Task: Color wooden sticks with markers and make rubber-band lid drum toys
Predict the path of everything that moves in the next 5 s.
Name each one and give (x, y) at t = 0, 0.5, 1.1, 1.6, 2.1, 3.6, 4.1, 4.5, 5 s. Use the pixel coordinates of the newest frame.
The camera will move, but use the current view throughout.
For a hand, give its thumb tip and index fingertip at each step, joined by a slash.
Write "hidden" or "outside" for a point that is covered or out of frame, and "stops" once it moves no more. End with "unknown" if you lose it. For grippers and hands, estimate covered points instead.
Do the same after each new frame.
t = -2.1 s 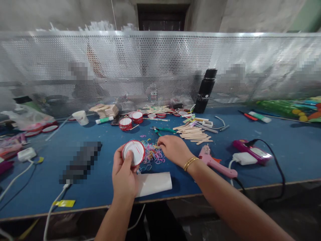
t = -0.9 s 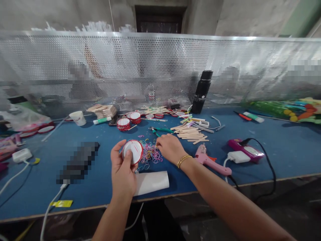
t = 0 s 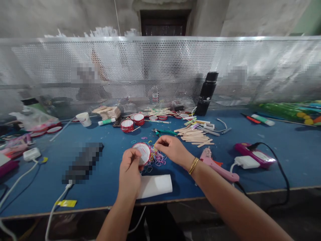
red lid drum with white top: (142, 153) (137, 149) (141, 147) (142, 150) (142, 153) (148, 155) (137, 151) (136, 151) (133, 151)
small yellow rubber band: (154, 147) (154, 147) (149, 152) (150, 154) (150, 150) hidden hidden hidden hidden
left hand: (141, 154)/(138, 156) (140, 153)/(139, 152) (150, 153)/(149, 154) unknown
right hand: (155, 145)/(156, 148) (155, 145)/(156, 149) (149, 149)/(150, 154) (157, 154)/(159, 161) (148, 164)/(143, 136) (144, 174)/(145, 145) (143, 164)/(141, 164) (143, 168)/(144, 170) (142, 167)/(137, 166)

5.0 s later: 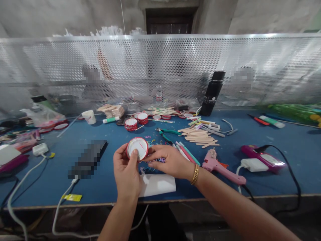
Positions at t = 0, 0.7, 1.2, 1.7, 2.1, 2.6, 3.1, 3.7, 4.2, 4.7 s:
red lid drum with white top: (137, 149) (146, 152) (149, 152) (153, 153) (154, 153) (152, 147) (141, 144) (142, 145) stops
left hand: (136, 147)/(128, 146) (144, 150)/(136, 144) (153, 154)/(143, 143) (162, 159)/(147, 144) (162, 160)/(149, 144) (150, 146)/(146, 152) (145, 147)/(140, 148) (144, 147)/(140, 149) (144, 148)/(137, 145) (143, 148)/(137, 145)
right hand: (146, 165)/(141, 164) (153, 148)/(148, 141) (156, 145)/(150, 140) (158, 143)/(152, 141) (159, 143)/(153, 143) (159, 138)/(153, 136) (160, 148)/(157, 150) (161, 146)/(158, 147) (165, 147)/(159, 137) (163, 145)/(158, 140)

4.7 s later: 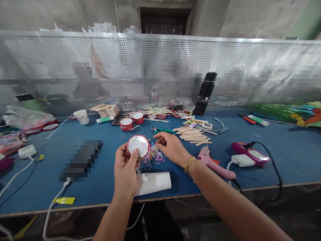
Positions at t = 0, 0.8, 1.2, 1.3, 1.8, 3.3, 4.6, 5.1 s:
left hand: (139, 147)/(132, 145) (139, 147)/(131, 145) (141, 147)/(133, 145) (141, 148)/(131, 143) (141, 150)/(132, 146) (138, 149)/(131, 145) (145, 151)/(144, 149) (143, 149)/(145, 151)
right hand: (158, 144)/(153, 139) (158, 145)/(153, 143) (156, 154)/(158, 155) (156, 149)/(156, 152) (156, 144)/(155, 147) (156, 145)/(152, 142) (147, 149)/(147, 152) (147, 151)/(148, 156)

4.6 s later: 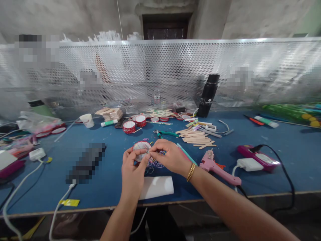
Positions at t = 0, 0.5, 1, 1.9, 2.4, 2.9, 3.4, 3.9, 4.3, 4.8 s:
red lid drum with white top: (142, 147) (142, 148) (143, 152) (152, 154) (154, 157) (149, 153) (134, 150) (134, 150) (145, 153) (151, 155)
left hand: (147, 154)/(146, 152) (145, 153)/(148, 154) (142, 153)/(144, 158) (149, 152)/(144, 149) (149, 153)/(148, 151) (146, 153)/(139, 149) (131, 151)/(120, 151) (132, 151)/(120, 153) (142, 153)/(134, 150) (141, 151)/(143, 149)
right hand: (150, 153)/(150, 156) (150, 154)/(151, 159) (160, 147)/(164, 153) (148, 176)/(146, 144) (149, 175)/(147, 149) (145, 173)/(148, 139) (144, 170)/(145, 160) (146, 163)/(143, 155) (154, 140)/(150, 142) (157, 145)/(150, 144)

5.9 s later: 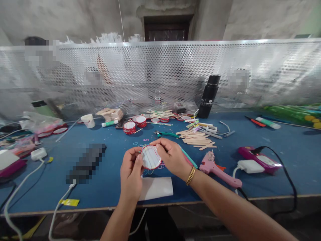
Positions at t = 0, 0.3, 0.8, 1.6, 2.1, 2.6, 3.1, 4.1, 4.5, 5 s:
red lid drum with white top: (151, 157) (152, 152) (149, 152) (147, 151) (151, 152) (154, 153) stops
left hand: (143, 152)/(141, 150) (152, 158)/(145, 145) (155, 161)/(140, 142) (153, 159)/(136, 142) (155, 161)/(140, 142) (158, 163)/(145, 145) (160, 165)/(145, 150) (158, 163)/(147, 143) (156, 162)/(149, 145) (155, 163)/(148, 145)
right hand: (157, 145)/(150, 147) (160, 142)/(153, 144) (158, 138)/(151, 142) (181, 127)/(188, 113) (157, 140)/(151, 141) (160, 141)/(153, 143) stops

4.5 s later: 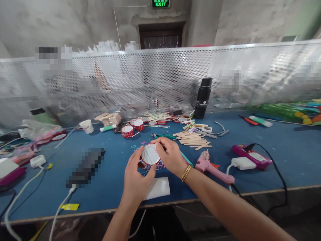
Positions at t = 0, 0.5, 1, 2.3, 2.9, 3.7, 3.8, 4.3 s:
red lid drum with white top: (150, 154) (151, 154) (148, 162) (146, 162) (149, 163) stops
left hand: (152, 162)/(145, 147) (151, 164)/(145, 147) (133, 154)/(139, 154) (139, 160)/(137, 151) (161, 171)/(146, 150) (160, 171)/(145, 149) (159, 171)/(143, 147) (137, 157)/(144, 149)
right hand: (157, 143)/(151, 145) (157, 143)/(151, 145) (152, 149)/(146, 152) (152, 149)/(145, 149) (154, 144)/(152, 150) (154, 144)/(150, 149) (153, 144)/(148, 148) (152, 146)/(149, 151)

